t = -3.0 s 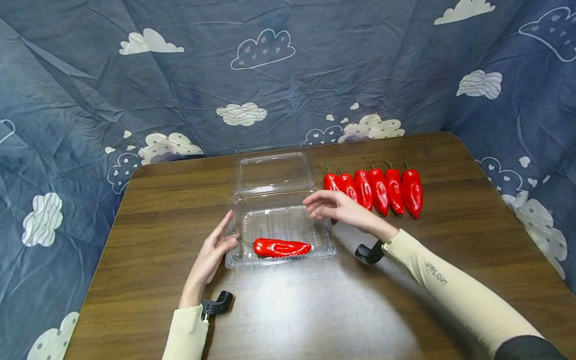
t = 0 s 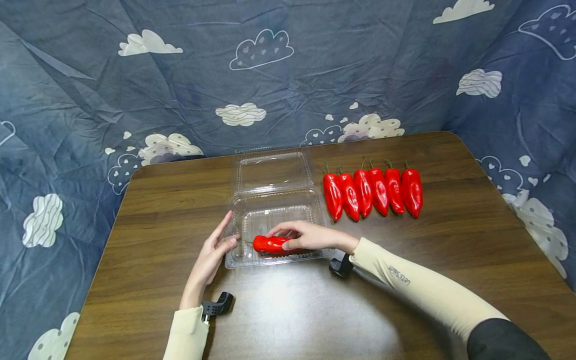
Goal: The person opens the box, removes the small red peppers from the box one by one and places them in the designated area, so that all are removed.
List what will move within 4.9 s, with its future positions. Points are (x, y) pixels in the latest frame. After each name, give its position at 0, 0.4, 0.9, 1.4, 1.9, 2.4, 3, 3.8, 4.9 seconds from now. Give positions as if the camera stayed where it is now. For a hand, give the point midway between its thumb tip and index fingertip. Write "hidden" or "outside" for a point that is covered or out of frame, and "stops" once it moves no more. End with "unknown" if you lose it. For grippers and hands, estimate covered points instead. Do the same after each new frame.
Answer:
small red pepper: (280, 245) (282, 234) (289, 224) (295, 215) (304, 206) (317, 200) (334, 196) (367, 189) (394, 185)
right hand: (283, 241) (287, 228) (294, 218) (300, 207) (308, 200) (322, 192) (341, 188) (375, 179) (402, 173)

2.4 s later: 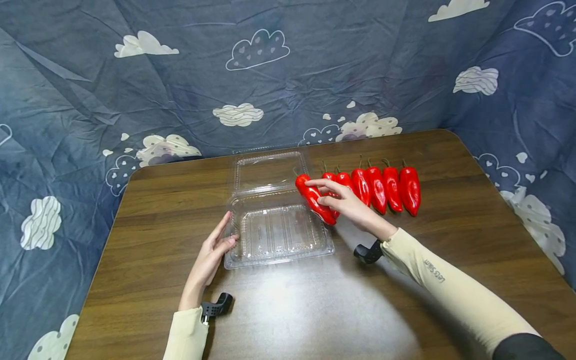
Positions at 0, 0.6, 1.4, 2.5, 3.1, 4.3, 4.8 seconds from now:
small red pepper: (315, 199) (332, 195) (365, 188) (391, 183) (409, 182) (431, 186) (427, 188)
right hand: (320, 192) (339, 187) (372, 178) (399, 172) (418, 169) (439, 174) (435, 176)

